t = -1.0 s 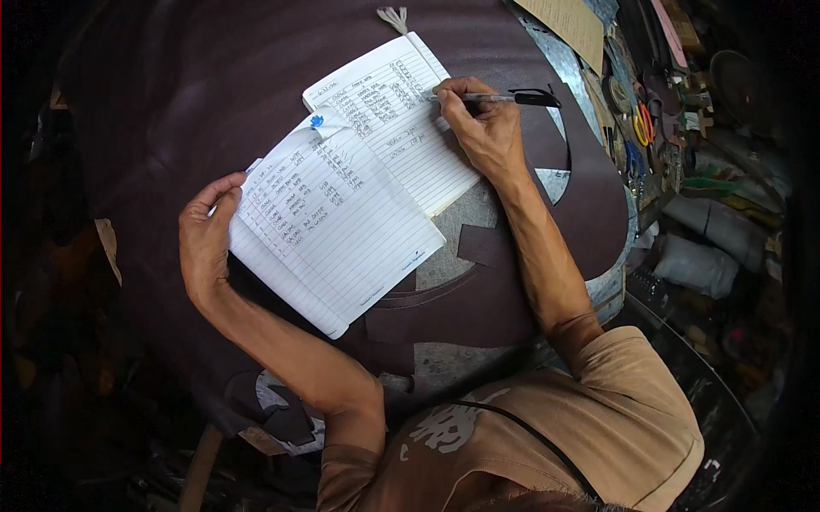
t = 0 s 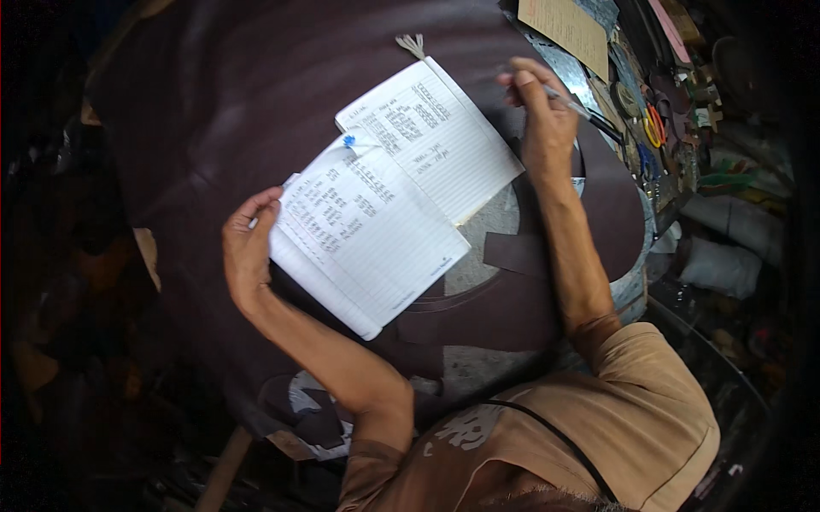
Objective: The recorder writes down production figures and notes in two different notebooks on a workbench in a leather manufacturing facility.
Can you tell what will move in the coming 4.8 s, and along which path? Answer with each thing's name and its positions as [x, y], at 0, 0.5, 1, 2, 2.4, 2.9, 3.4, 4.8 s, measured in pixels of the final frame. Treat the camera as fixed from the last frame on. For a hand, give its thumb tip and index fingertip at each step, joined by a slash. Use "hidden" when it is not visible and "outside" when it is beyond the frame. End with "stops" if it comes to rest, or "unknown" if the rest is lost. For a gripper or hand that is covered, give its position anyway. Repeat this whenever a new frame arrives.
lined notebook with blue corner marks: [364, 234] [350, 222] [312, 186] [326, 184] [323, 184] [302, 196] [310, 193] [312, 193]
pen with black cap: [569, 104] [541, 113] [535, 117] [532, 120] [530, 122] [534, 119] [537, 116] [519, 111]
left hand: [277, 201]/[278, 190] [263, 192]/[234, 164] [222, 190]/[199, 181] [238, 171]/[213, 166] [230, 172]/[206, 165] [224, 200]/[187, 190] [230, 192]/[194, 184] [236, 187]/[199, 177]
right hand: [519, 77]/[506, 65] [515, 78]/[510, 66] [504, 82]/[501, 69] [505, 85]/[500, 71] [502, 87]/[497, 73] [505, 84]/[499, 70] [506, 80]/[503, 66] [467, 98]/[455, 83]

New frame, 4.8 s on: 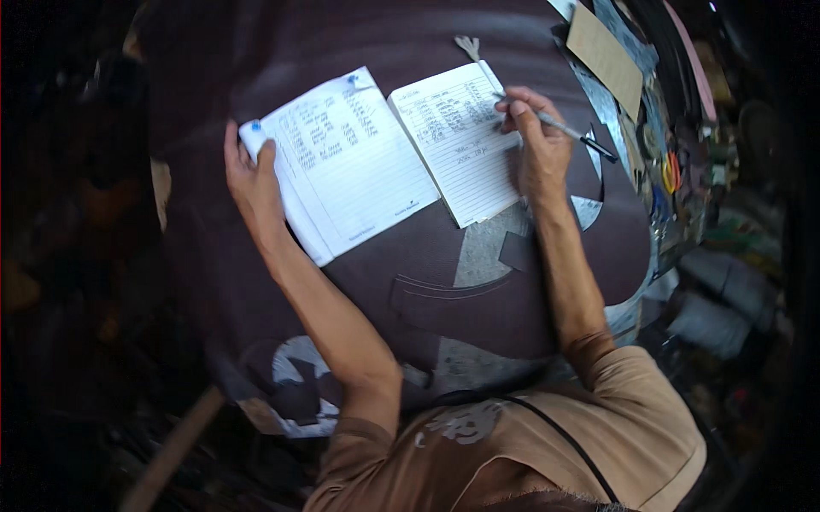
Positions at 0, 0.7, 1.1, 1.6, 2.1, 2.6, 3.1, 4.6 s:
lined notebook with blue corner marks: [343, 164] [326, 168] [334, 162] [334, 162] [340, 158] [337, 160] [336, 159] [332, 198]
lined notebook with tassel bookmark: [464, 142] [464, 142] [464, 142] [464, 142] [464, 142] [464, 142] [464, 142] [527, 251]
pen with black cap: [559, 127] [559, 127] [560, 128] [556, 131] [560, 133] [557, 135] [558, 135] [601, 207]
left hand: [271, 140]/[235, 122] [261, 140]/[221, 130] [267, 152]/[253, 124] [278, 151]/[274, 135] [287, 147]/[280, 129] [280, 153]/[274, 132] [281, 146]/[275, 130] [395, 310]/[368, 254]
right hand: [515, 105]/[506, 90] [527, 100]/[521, 86] [528, 100]/[519, 87] [523, 101]/[515, 92] [527, 105]/[521, 95] [524, 105]/[518, 94] [525, 105]/[520, 93] [610, 165]/[617, 122]

